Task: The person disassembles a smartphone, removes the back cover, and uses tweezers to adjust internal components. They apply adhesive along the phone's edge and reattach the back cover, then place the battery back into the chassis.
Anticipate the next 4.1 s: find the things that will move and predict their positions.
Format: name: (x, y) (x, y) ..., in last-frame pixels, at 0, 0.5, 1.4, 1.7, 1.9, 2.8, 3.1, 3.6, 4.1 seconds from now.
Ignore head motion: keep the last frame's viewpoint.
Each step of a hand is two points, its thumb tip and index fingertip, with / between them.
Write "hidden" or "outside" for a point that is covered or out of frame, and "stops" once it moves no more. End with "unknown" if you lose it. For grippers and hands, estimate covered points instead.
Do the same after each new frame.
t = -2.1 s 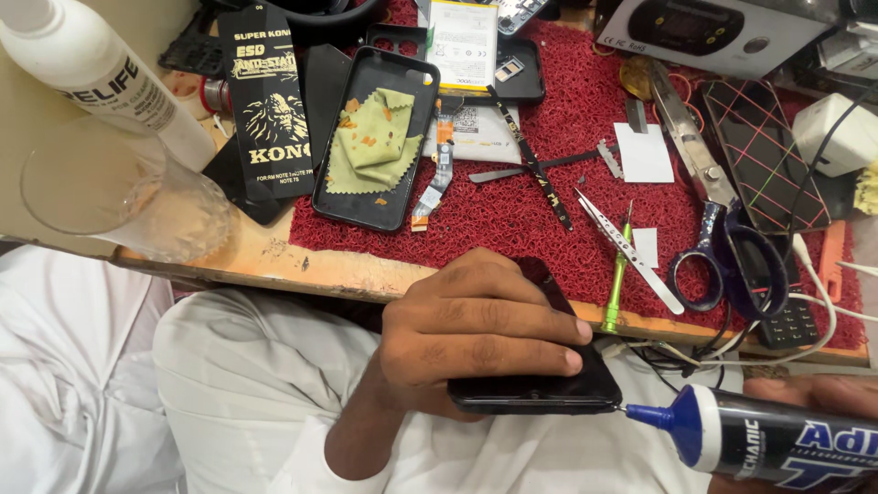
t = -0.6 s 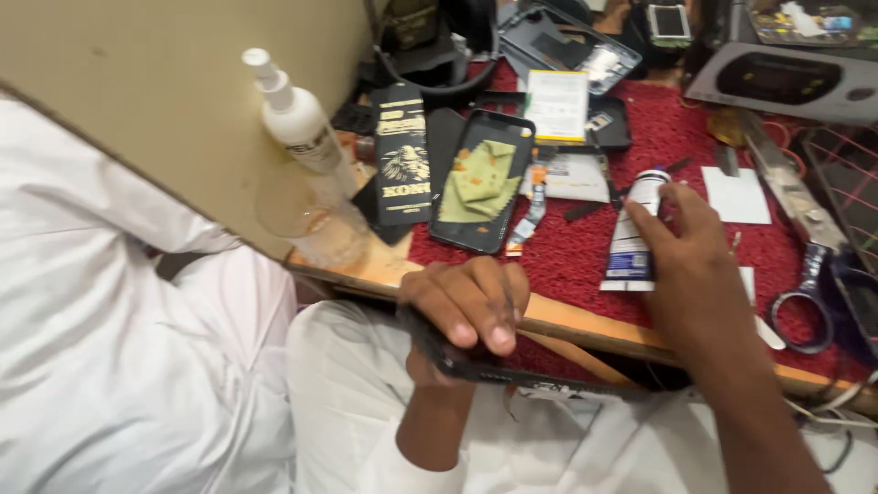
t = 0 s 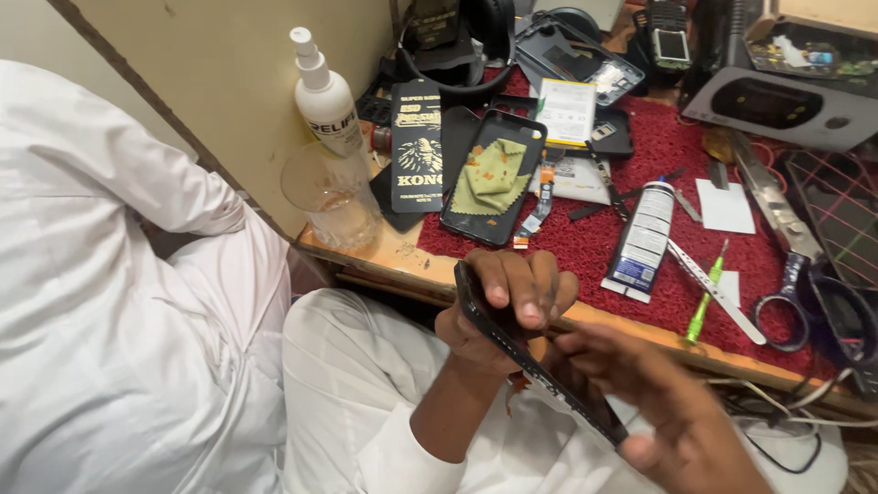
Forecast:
black smartphone with open back: (538, 360) (643, 346) outside outside outside outside outside outside outside
left hand: (457, 322)/(496, 306) (578, 371)/(569, 225) outside outside outside outside outside outside outside
right hand: (622, 431)/(585, 333) (634, 460)/(692, 377) outside outside outside outside outside outside outside

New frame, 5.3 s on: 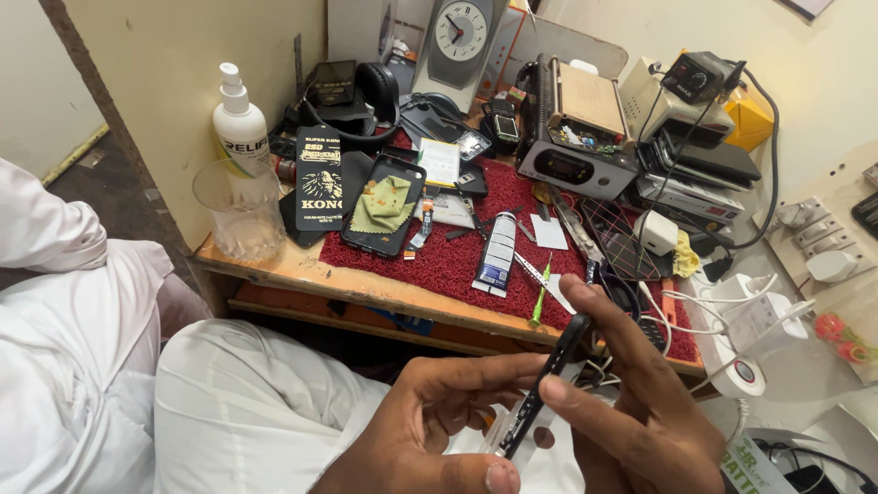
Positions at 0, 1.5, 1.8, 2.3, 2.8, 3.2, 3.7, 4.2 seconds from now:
black smartphone with open back: (540, 395) (536, 392) (532, 396) (522, 411) (519, 416) (522, 420) (529, 421) (524, 411)
left hand: (502, 473)/(550, 370) (509, 472)/(545, 359) (513, 471)/(544, 367) (456, 478)/(534, 384) (458, 490)/(528, 385) (459, 493)/(531, 388) outside/(543, 390) (472, 482)/(537, 376)
right hand: (554, 419)/(548, 381) (580, 353)/(584, 297) (581, 373)/(577, 338) (588, 419)/(609, 359) (576, 395)/(576, 361) (579, 421)/(595, 374) (565, 416)/(576, 378) (562, 416)/(578, 369)

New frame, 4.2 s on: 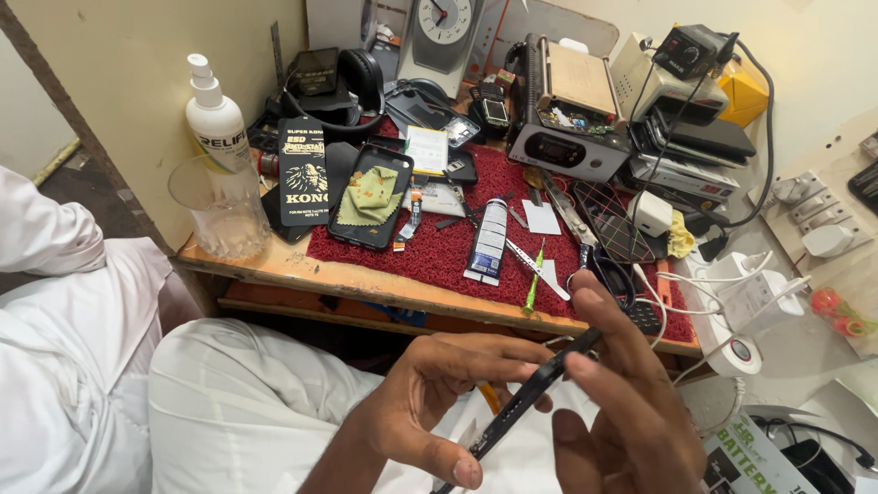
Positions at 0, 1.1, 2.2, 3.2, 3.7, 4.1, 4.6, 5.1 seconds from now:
black smartphone with open back: (514, 408) (506, 403) (491, 396) (495, 380) (498, 375) (499, 371) (497, 368) (494, 362)
left hand: (465, 479)/(528, 371) (451, 469)/(515, 370) (453, 436)/(524, 353) (492, 395)/(524, 321) (499, 382)/(520, 312) (498, 378)/(521, 310) (496, 371)/(513, 308) (495, 366)/(511, 303)
right hand: (553, 410)/(567, 366) (562, 380)/(560, 352) (553, 376)/(559, 320) (559, 358)/(535, 307) (551, 378)/(524, 338) (552, 362)/(540, 301) (539, 384)/(510, 334) (603, 324)/(607, 325)

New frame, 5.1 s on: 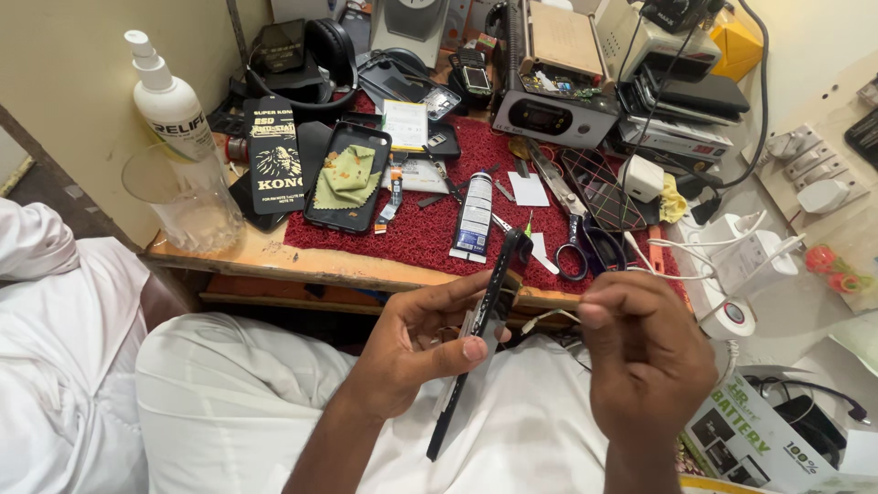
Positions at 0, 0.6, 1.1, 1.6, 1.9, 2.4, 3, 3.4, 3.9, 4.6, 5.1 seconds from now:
black smartphone with open back: (479, 343) (480, 342) (480, 344) (480, 351) (480, 353) (479, 346) (481, 349) (482, 347) (483, 353) (489, 384) (490, 384)
left hand: (478, 348)/(496, 281) (476, 350)/(495, 281) (478, 352)/(496, 282) (479, 362)/(501, 288) (477, 366)/(500, 290) (478, 355)/(499, 284) (484, 356)/(506, 289) (482, 355)/(502, 288) (480, 364)/(503, 292) (484, 418)/(518, 323) (484, 416)/(521, 327)
right hand: (588, 299)/(592, 299) (591, 283)/(603, 281) (590, 279)/(592, 267) (573, 292)/(591, 295) (589, 280)/(575, 267) (515, 342)/(499, 319) (545, 288)/(528, 245) (533, 322)/(511, 278) (540, 327)/(546, 281) (566, 308)/(551, 288) (567, 310)/(556, 295)

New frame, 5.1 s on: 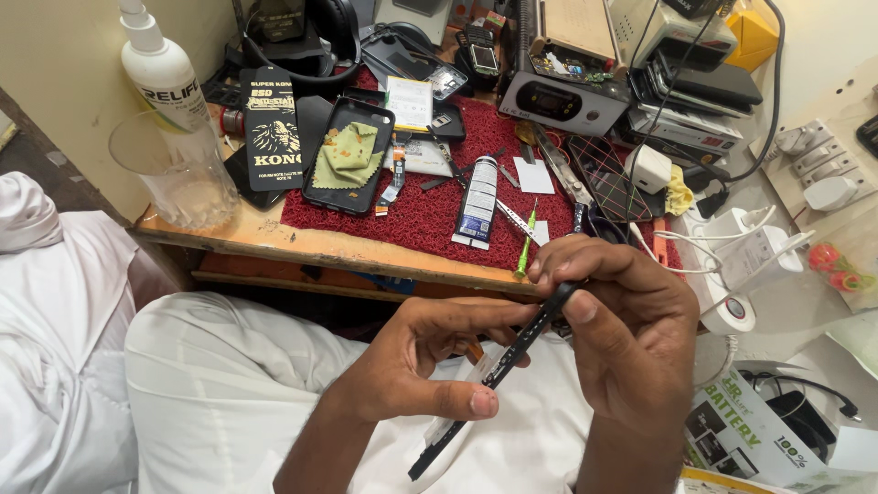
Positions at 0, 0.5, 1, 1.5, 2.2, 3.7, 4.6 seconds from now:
black smartphone with open back: (494, 376) (492, 360) (478, 320) (468, 315) (364, 300) (343, 309) (348, 314)
white and yellow phone battery: (409, 103) (409, 103) (409, 103) (409, 103) (409, 103) (484, 161) (478, 165)
left hand: (487, 408)/(526, 317) (503, 377)/(526, 310) (490, 322)/(487, 294) (437, 282)/(439, 270) (310, 231)/(337, 234) (305, 261)/(332, 251) (322, 265)/(344, 263)
right hand: (579, 301)/(566, 286) (561, 291)/(560, 265) (510, 300)/(511, 275) (579, 282)/(566, 280) (414, 97)/(446, 85) (501, 156)/(512, 131) (404, 344)/(408, 329)

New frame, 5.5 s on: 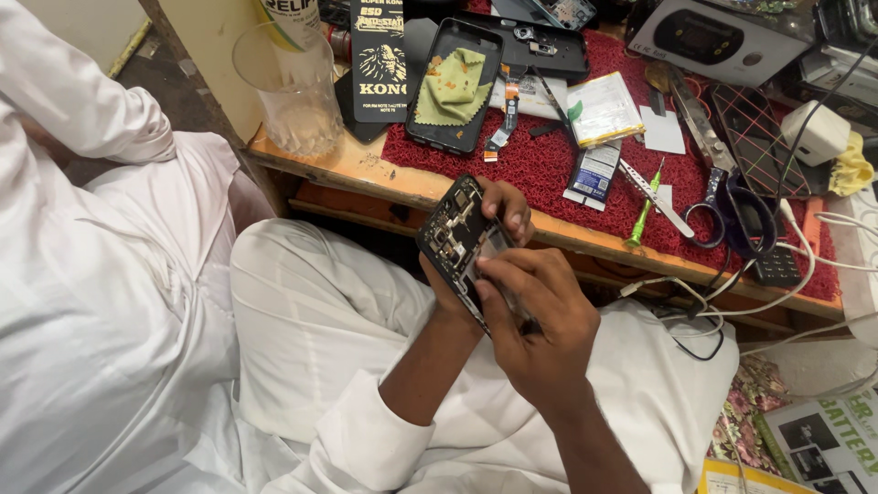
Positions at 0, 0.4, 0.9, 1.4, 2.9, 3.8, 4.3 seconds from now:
black smartphone with open back: (472, 255) (476, 258) (486, 267) (503, 286) (595, 228) (617, 245) (644, 257)
left hand: (443, 221)/(485, 214) (461, 229)/(495, 221) (473, 226)/(505, 228) (488, 236)/(521, 236) (600, 282)/(582, 211) (581, 264)/(574, 252) (598, 306)/(590, 237)
right hand: (482, 284)/(486, 261) (491, 290)/(488, 268) (498, 290)/(498, 276) (512, 297)/(515, 283) (588, 302)/(595, 256) (591, 312)/(604, 255) (613, 276)/(630, 246)

